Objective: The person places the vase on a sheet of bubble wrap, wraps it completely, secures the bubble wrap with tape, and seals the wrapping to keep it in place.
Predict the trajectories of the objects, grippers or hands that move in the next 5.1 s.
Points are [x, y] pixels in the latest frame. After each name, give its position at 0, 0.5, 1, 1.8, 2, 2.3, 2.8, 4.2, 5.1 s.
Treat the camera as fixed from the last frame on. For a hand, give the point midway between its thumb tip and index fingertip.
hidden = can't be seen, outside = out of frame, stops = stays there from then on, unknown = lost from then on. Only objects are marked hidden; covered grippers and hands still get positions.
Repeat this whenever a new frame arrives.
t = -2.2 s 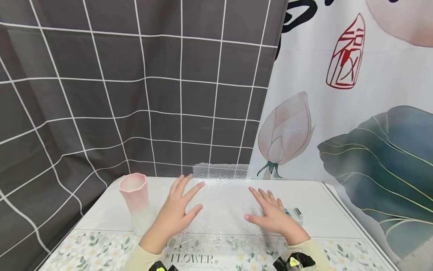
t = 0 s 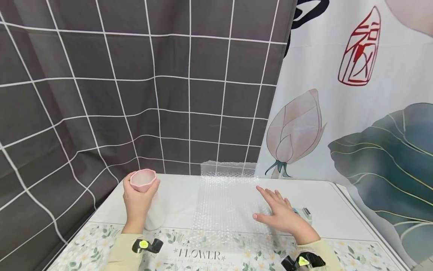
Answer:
pink and white vase: [149, 200] [149, 200] [154, 197] [183, 196] [195, 195] [211, 200] [220, 207] [224, 208] [228, 205]
left hand: [148, 177] [149, 177] [154, 174] [180, 170] [191, 170] [208, 175] [217, 181] [217, 184] [214, 179]

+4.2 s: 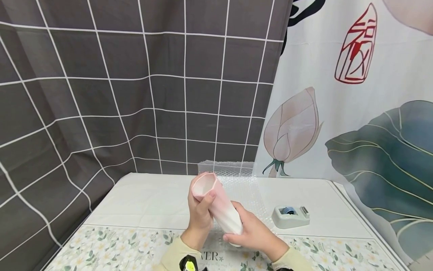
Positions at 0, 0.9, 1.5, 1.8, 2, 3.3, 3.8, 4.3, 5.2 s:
pink and white vase: [221, 209] [224, 205] [226, 209] [229, 213] [230, 214] [231, 218] [232, 221] [232, 222] [232, 225]
left hand: [213, 184] [210, 179] [228, 201] [230, 210] [228, 214] [231, 222] [231, 225] [231, 227] [231, 235]
right hand: [227, 221] [234, 216] [237, 219] [239, 218] [240, 217] [245, 218] [244, 221] [242, 222] [244, 236]

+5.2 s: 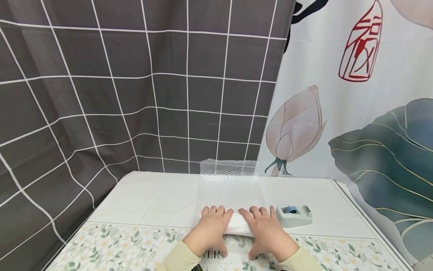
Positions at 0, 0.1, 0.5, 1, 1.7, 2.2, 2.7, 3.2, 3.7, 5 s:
pink and white vase: [234, 224] [234, 224] [234, 223] [234, 223] [233, 222] [229, 224] [228, 225] [232, 227] [233, 229] [230, 235]
left hand: [233, 234] [232, 232] [233, 231] [236, 230] [236, 221] [234, 224] [233, 224] [235, 225] [236, 236] [235, 243]
right hand: [246, 235] [247, 234] [247, 228] [246, 223] [245, 221] [237, 229] [235, 227] [236, 230] [239, 236] [241, 242]

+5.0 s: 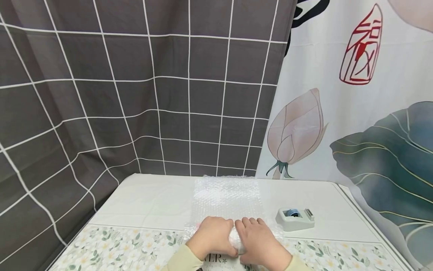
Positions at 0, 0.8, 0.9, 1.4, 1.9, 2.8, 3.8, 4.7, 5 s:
clear bubble wrap sheet: [227, 215] [230, 215] [232, 216] [238, 220] [238, 220] [232, 220] stops
left hand: [236, 246] [238, 238] [238, 239] [239, 247] [236, 244] [235, 239] [223, 238] [222, 231] [222, 232]

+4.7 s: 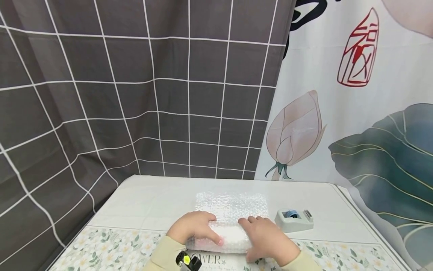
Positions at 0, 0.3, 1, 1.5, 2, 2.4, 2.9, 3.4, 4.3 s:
pink and white vase: [229, 236] [228, 236] [234, 241] [236, 241] [234, 242] stops
clear bubble wrap sheet: [230, 224] [230, 224] [235, 228] [237, 230] [233, 232] [230, 233] [232, 235] [235, 238] [231, 240]
left hand: [221, 233] [221, 233] [237, 245] [235, 246] [233, 249] [231, 249] [234, 247] [232, 250] [232, 251]
right hand: [246, 242] [246, 241] [249, 248] [249, 250] [248, 246] [247, 248] stops

